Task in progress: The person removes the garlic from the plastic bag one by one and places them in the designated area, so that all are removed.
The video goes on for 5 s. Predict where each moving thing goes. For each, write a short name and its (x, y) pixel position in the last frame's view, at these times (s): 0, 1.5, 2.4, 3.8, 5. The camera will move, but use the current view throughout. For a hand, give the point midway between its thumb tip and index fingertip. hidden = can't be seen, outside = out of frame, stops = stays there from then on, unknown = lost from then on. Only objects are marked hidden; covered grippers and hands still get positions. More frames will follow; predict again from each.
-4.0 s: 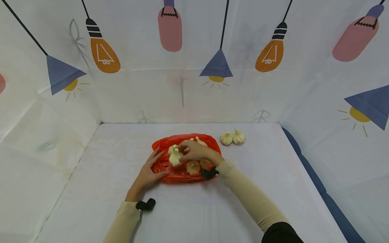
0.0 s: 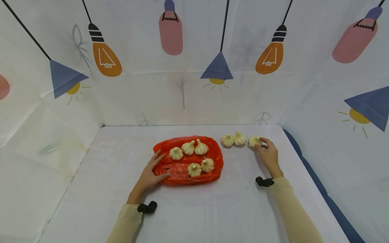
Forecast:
right hand: (261, 142) (259, 140) (259, 136) (187, 142) (172, 151)

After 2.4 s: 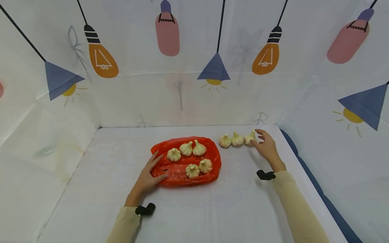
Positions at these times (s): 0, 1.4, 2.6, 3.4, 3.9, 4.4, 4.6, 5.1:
white garlic bulb: (174, 155) (174, 155) (173, 155) (172, 157) (169, 160) (165, 164) stops
right hand: (256, 136) (185, 142) (169, 152) (171, 155) (167, 158) (165, 163) stops

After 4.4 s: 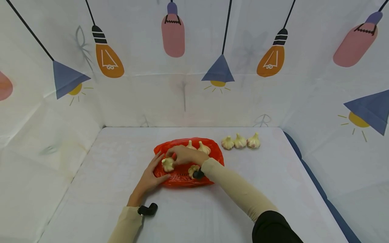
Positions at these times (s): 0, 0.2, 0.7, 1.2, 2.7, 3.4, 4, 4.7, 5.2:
white garlic bulb: (168, 164) (168, 165) (169, 164) (170, 164) (212, 144) (245, 141) (262, 139) (271, 139) (270, 142)
right hand: (168, 164) (167, 165) (170, 165) (171, 165) (217, 145) (252, 142) (268, 141) (278, 141) (278, 144)

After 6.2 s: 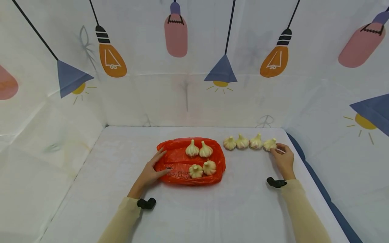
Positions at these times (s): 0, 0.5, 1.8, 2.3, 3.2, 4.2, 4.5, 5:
white garlic bulb: (196, 171) (196, 171) (196, 171) (196, 171) (196, 171) (190, 170) (184, 171) (182, 171)
right hand: (278, 147) (278, 147) (272, 146) (246, 147) (198, 153) (188, 167) (181, 169) (182, 169)

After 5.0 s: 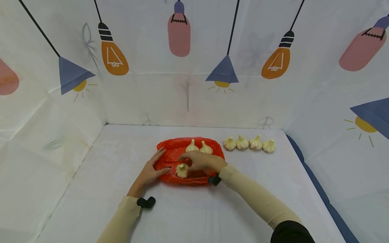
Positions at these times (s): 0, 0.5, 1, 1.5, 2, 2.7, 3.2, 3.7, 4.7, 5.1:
white garlic bulb: (182, 171) (183, 170) (182, 171) (182, 171) (182, 166) (192, 155) (204, 148) (218, 144) (237, 149) (236, 153)
right hand: (182, 169) (184, 169) (183, 171) (183, 173) (183, 168) (195, 156) (209, 150) (224, 145) (242, 152) (241, 156)

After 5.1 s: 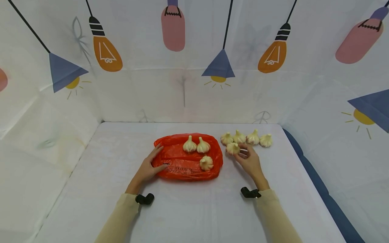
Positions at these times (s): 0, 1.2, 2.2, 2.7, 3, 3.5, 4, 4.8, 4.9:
right hand: (238, 151) (234, 154) (233, 153) (234, 153) (236, 150) (228, 140) (211, 133) (188, 144) (187, 145)

